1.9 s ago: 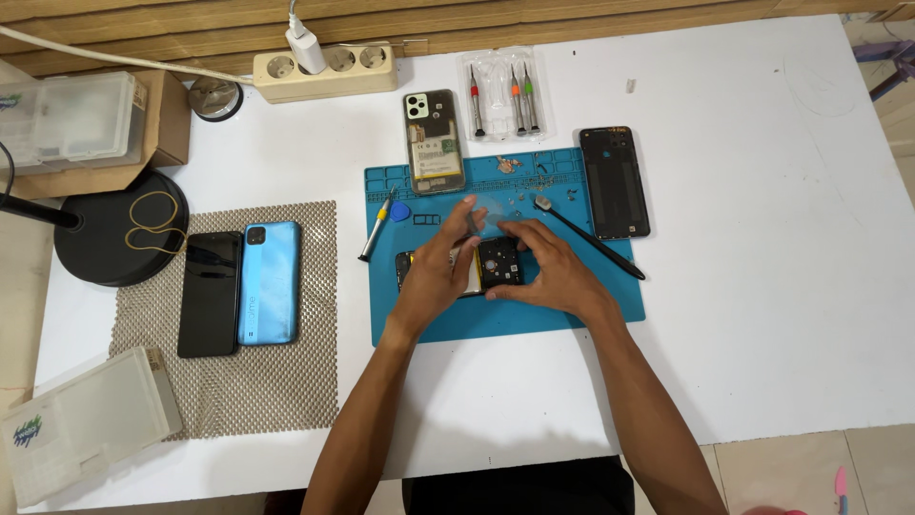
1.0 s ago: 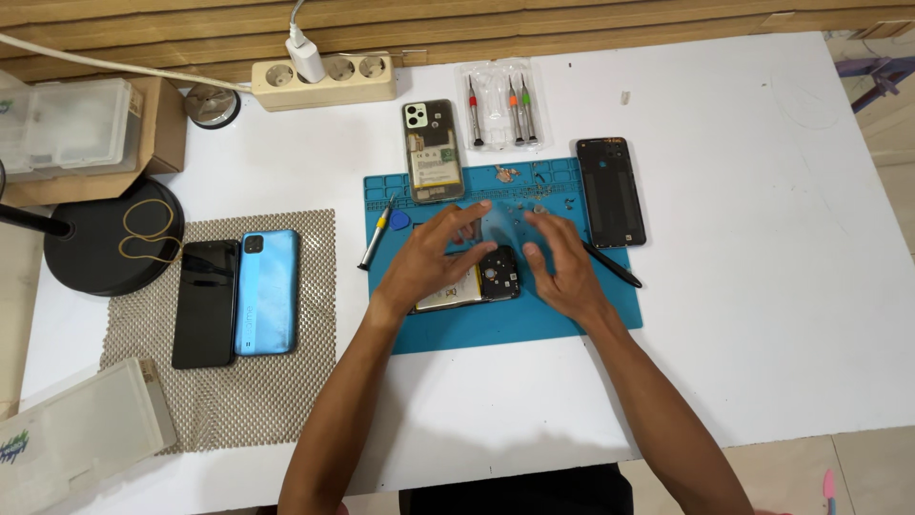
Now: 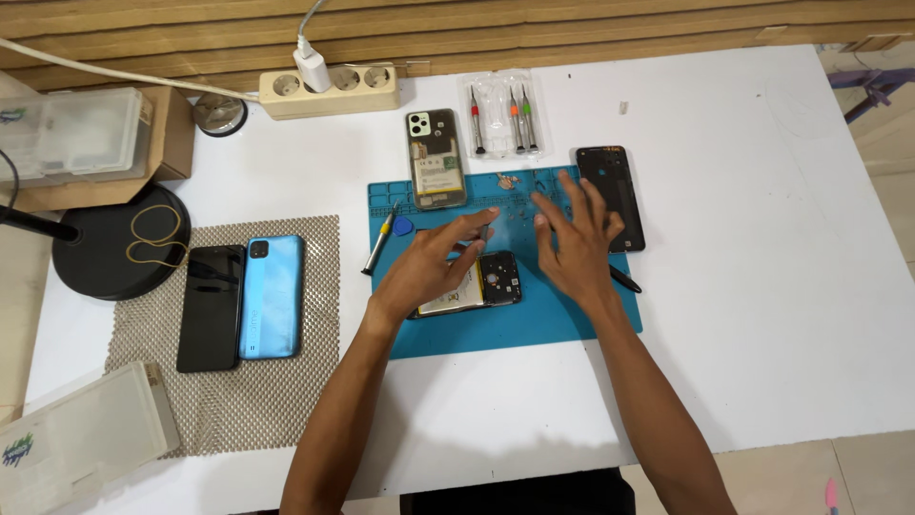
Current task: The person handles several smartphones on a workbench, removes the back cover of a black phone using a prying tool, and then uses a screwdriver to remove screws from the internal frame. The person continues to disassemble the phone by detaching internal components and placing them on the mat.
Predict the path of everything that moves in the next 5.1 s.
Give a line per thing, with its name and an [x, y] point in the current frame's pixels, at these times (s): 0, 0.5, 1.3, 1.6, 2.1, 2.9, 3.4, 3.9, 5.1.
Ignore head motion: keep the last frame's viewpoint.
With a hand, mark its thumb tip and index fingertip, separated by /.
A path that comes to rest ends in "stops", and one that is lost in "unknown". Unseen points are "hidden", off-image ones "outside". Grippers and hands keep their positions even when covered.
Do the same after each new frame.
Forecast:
silver precision screwdriver: [483, 233] [488, 236] [480, 233] [481, 228] [482, 231] [477, 230] [464, 222] [464, 223] [486, 263]
left hand: [488, 250]/[495, 209] [495, 251]/[501, 213] [489, 250]/[490, 214] [486, 239]/[490, 216] [488, 249]/[490, 208] [488, 254]/[477, 197] [481, 246]/[456, 186] [479, 245]/[452, 185] [501, 279]/[500, 236]
right hand: [540, 223]/[533, 201] [545, 228]/[547, 215] [546, 224]/[551, 222] [536, 230]/[555, 256] [517, 247]/[539, 270] [511, 250]/[529, 267] [493, 276]/[496, 268] [492, 275]/[496, 269] [527, 242]/[524, 218]

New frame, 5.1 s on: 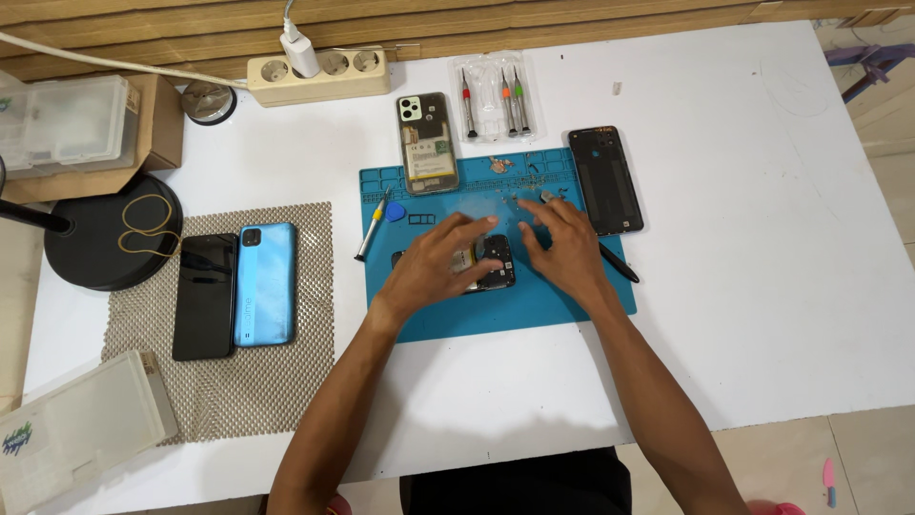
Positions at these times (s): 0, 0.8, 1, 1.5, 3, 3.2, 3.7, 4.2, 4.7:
left hand: [497, 265]/[495, 221] [489, 256]/[490, 218] [481, 257]/[488, 221] [488, 256]/[493, 222] [488, 270]/[484, 204] [489, 275]/[489, 211] [491, 281]/[500, 223] [492, 284]/[501, 240] [484, 284]/[484, 235]
right hand: [523, 229]/[519, 204] [472, 271]/[492, 224] [477, 267]/[494, 223] [493, 267]/[489, 215] [496, 307]/[493, 239] [497, 309]/[494, 241] [497, 309]/[491, 231] [497, 307]/[496, 240] [495, 308]/[491, 240]

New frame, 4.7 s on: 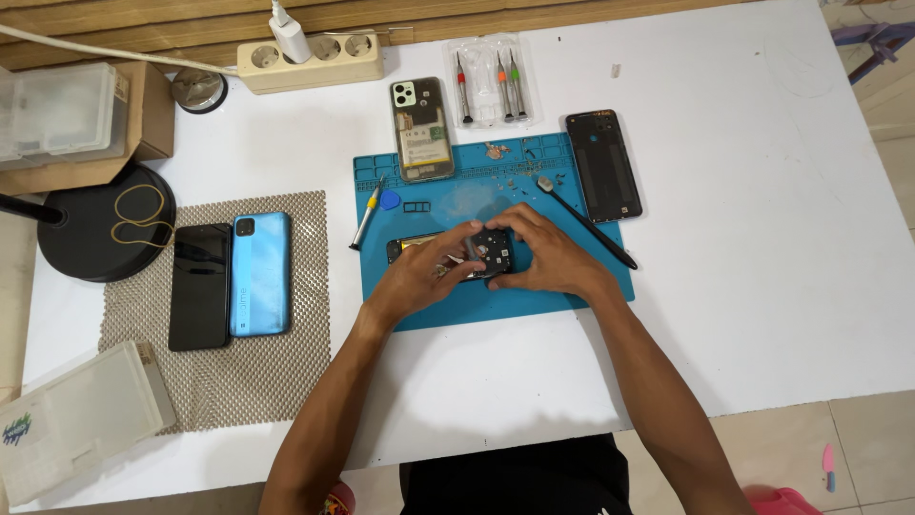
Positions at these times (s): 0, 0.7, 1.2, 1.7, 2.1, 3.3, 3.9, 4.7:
silver precision screwdriver: [470, 249] [483, 257] [474, 249] [477, 250] [476, 250] [463, 237] [462, 225] [437, 217]
left hand: [479, 274]/[478, 224] [487, 275]/[492, 239] [482, 271]/[478, 230] [485, 270]/[480, 231] [484, 271]/[483, 230] [481, 257]/[457, 205] [479, 238]/[445, 192] [461, 228]/[418, 186]
right hand: [491, 298]/[487, 229] [490, 300]/[480, 230] [482, 277]/[478, 221] [479, 281]/[480, 224] [504, 243]/[503, 209] [504, 255]/[494, 225] [497, 280]/[503, 247] [496, 282]/[493, 275]

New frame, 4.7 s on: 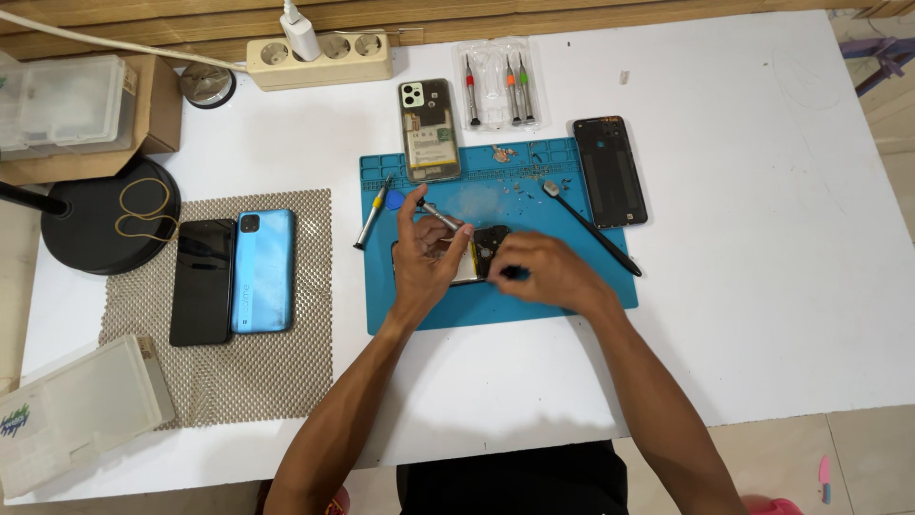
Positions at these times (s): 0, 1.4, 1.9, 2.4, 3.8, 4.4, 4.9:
silver precision screwdriver: [443, 219] [512, 226] [505, 214] [504, 215] [496, 212] [510, 223] [510, 217]
left hand: [467, 231]/[425, 187] [509, 244]/[516, 201] [513, 230]/[511, 193] [510, 230]/[507, 196] [506, 234]/[493, 179] [521, 241]/[518, 193] [520, 235]/[516, 192]
right hand: [500, 286]/[497, 279] [515, 246]/[508, 222] [500, 249]/[514, 205] [508, 249]/[516, 206] [520, 260]/[517, 218] [518, 263]/[515, 214] [503, 259]/[515, 211]

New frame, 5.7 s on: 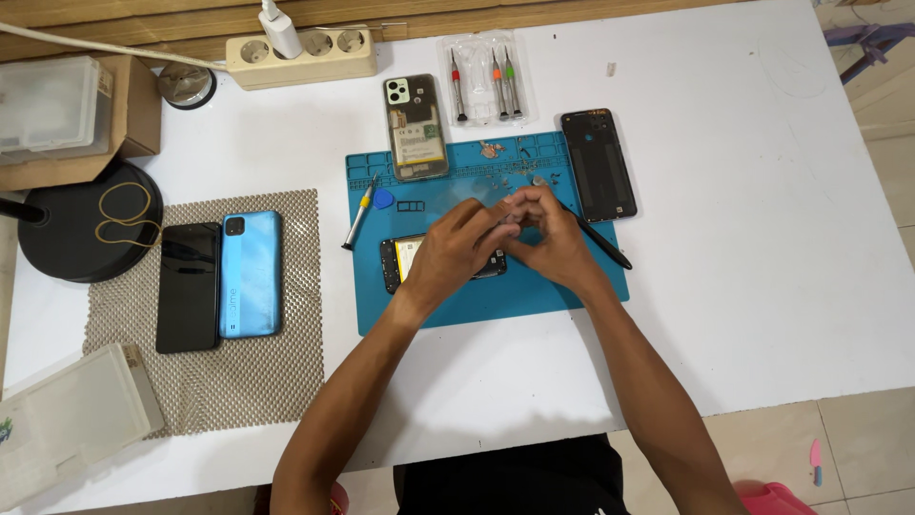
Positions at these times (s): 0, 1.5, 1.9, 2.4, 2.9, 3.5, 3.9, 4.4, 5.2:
silver precision screwdriver: [506, 219] [497, 211] [481, 197] [464, 191] [464, 190] [437, 192] [462, 215] [484, 233] [503, 253]
left hand: [516, 234]/[516, 197] [512, 232]/[506, 187] [498, 220]/[465, 163] [482, 209]/[447, 158] [483, 210]/[450, 157] [456, 210]/[417, 158] [478, 238]/[447, 179] [494, 261]/[480, 199] [505, 274]/[516, 235]
right hand: [499, 242]/[512, 200] [519, 230]/[509, 202] [516, 241]/[505, 219] [509, 243]/[505, 216] [508, 243]/[504, 215] [496, 290]/[495, 214] [499, 298]/[490, 210] stops

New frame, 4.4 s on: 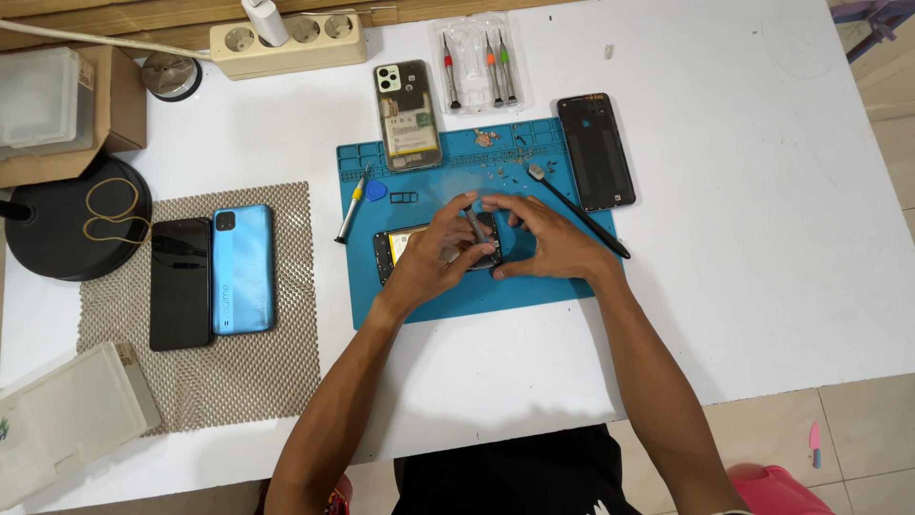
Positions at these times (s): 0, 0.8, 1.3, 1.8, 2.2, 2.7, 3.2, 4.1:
silver precision screwdriver: [478, 227] [498, 247] [489, 234] [498, 245] [496, 246] [492, 239] stops
left hand: [489, 255]/[473, 192] [499, 268]/[510, 229] [496, 261]/[488, 202] [493, 267]/[502, 221] [505, 268]/[507, 225] [503, 251]/[497, 212] stops
right hand: [497, 287]/[485, 203] [496, 287]/[485, 200] [491, 287]/[482, 207] [493, 282]/[485, 205] [495, 288]/[488, 204] [498, 260]/[510, 229] [501, 260]/[510, 223] [502, 267]/[506, 227]

